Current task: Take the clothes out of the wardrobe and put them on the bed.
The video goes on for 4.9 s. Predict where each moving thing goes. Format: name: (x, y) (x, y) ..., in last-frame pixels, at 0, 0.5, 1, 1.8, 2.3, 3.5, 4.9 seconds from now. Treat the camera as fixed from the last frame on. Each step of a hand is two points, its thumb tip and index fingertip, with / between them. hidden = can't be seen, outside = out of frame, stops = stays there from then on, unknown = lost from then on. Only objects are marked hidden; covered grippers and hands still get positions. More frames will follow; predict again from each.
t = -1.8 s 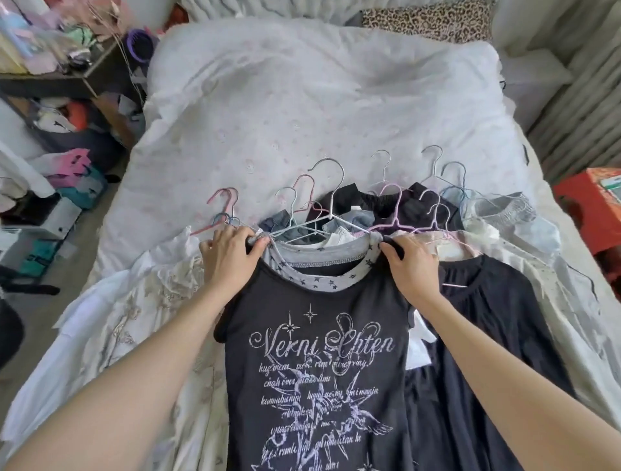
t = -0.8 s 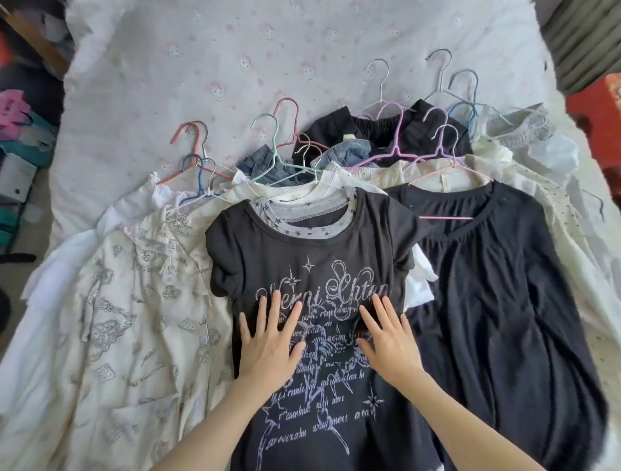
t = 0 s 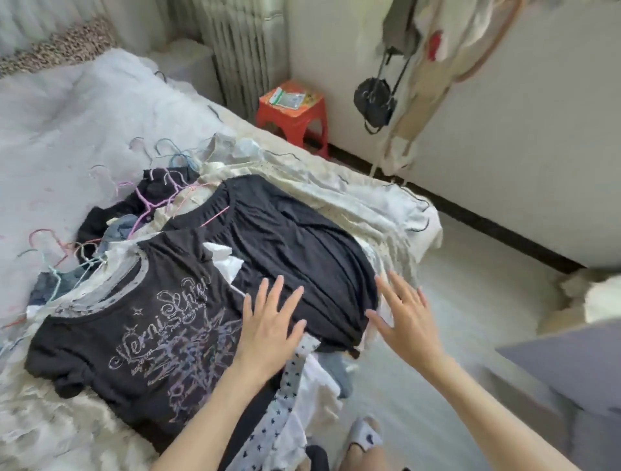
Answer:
left hand: (302, 318)/(299, 285) (616, 324)/(612, 294) outside unknown
right hand: (367, 312)/(377, 283) outside outside unknown

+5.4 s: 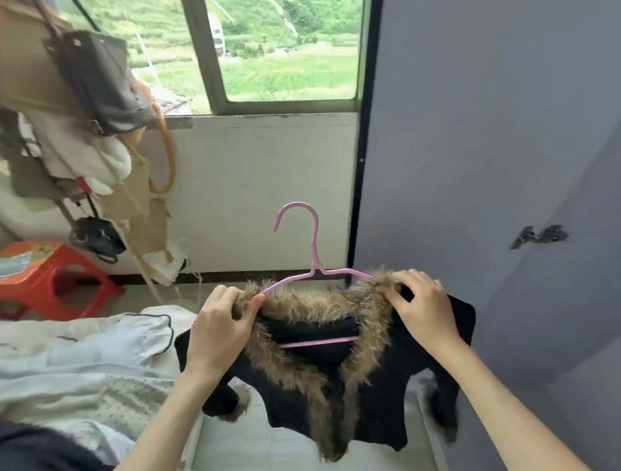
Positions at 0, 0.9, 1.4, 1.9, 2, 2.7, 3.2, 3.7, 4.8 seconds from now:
black fur-trimmed jacket on pink hanger: (330, 379) outside hidden hidden hidden hidden hidden hidden hidden
left hand: (261, 298)/(244, 311) outside unknown
right hand: (377, 287)/(383, 286) outside unknown

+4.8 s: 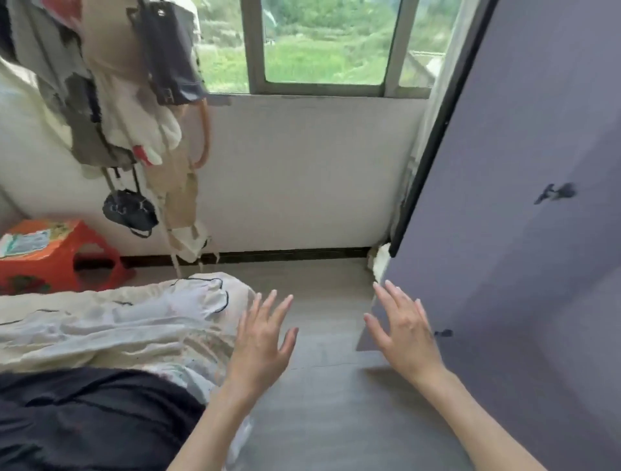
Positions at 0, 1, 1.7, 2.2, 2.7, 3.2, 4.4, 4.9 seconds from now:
black butterfly-logo T-shirt on blue hanger: hidden outside outside outside outside outside (436, 297) (291, 318)
left hand: (295, 327)/(290, 300) outside outside outside outside outside (394, 240)/(386, 242) (193, 295)/(182, 307)
right hand: (366, 311)/(375, 277) outside outside outside outside outside (503, 235)/(505, 236) (307, 222)/(309, 219)

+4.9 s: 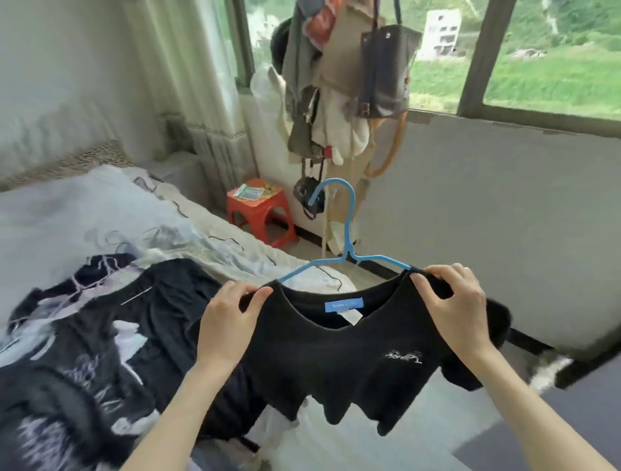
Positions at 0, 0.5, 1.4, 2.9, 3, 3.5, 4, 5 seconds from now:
black butterfly-logo T-shirt on blue hanger: (344, 364) (203, 406) (70, 322) (148, 351) stops
left hand: (267, 289)/(260, 293) (47, 359)/(39, 375) outside (141, 397)/(135, 381) (141, 391)/(139, 375) (139, 373)/(145, 356) (276, 337)/(288, 318) outside
right hand: (414, 279)/(420, 276) (234, 239)/(240, 237) (99, 201)/(108, 201) (196, 357)/(196, 341) (190, 356)/(193, 341) (199, 348)/(211, 325) (335, 354)/(366, 342) unknown

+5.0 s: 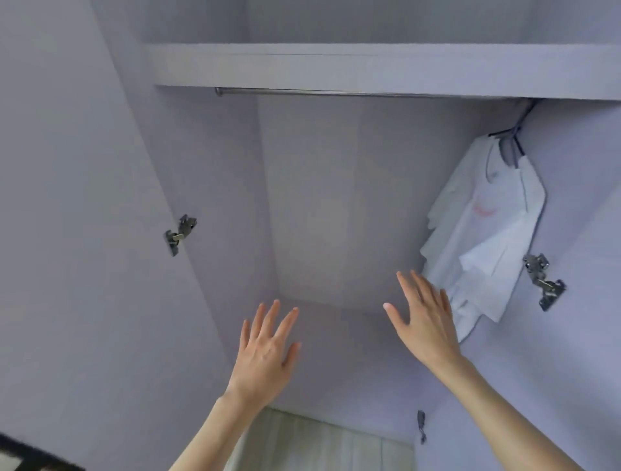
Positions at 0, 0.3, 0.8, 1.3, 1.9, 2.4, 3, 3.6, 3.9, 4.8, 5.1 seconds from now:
white T-shirt with pink script on purple hanger: (475, 233) (475, 233) (475, 233) (469, 224) (465, 221) (389, 247) (323, 297) outside outside hidden hidden
left hand: (295, 343)/(292, 316) (370, 290)/(369, 276) (490, 240)/(490, 226) (487, 214)/(487, 211) (422, 182)/(424, 176) (350, 189)/(346, 191) (265, 262)/(263, 265) outside unknown
right hand: (386, 306)/(399, 283) (460, 258)/(477, 236) (523, 202)/(532, 191) (501, 178)/(492, 189) (495, 159)/(490, 166) (436, 185)/(445, 198) (343, 225)/(350, 233) (158, 357)/(180, 349) outside unknown

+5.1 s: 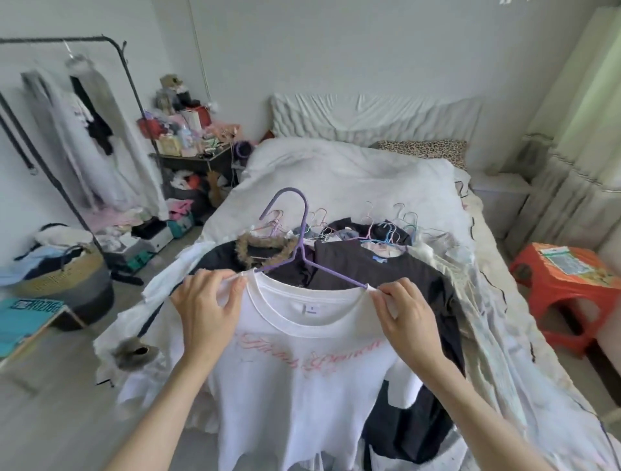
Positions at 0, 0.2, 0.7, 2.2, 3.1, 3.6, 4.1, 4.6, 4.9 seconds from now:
white T-shirt with pink script on purple hanger: (296, 393) (247, 335) (251, 260) (278, 274) (278, 274) hidden hidden hidden hidden
left hand: (240, 278)/(237, 279) (215, 241)/(213, 245) (235, 203)/(230, 210) (257, 298)/(262, 289) (385, 305)/(415, 295) outside unknown
right hand: (373, 289)/(378, 296) (333, 257)/(336, 261) (308, 218)/(311, 221) (284, 303)/(292, 285) (427, 351)/(465, 357) unknown

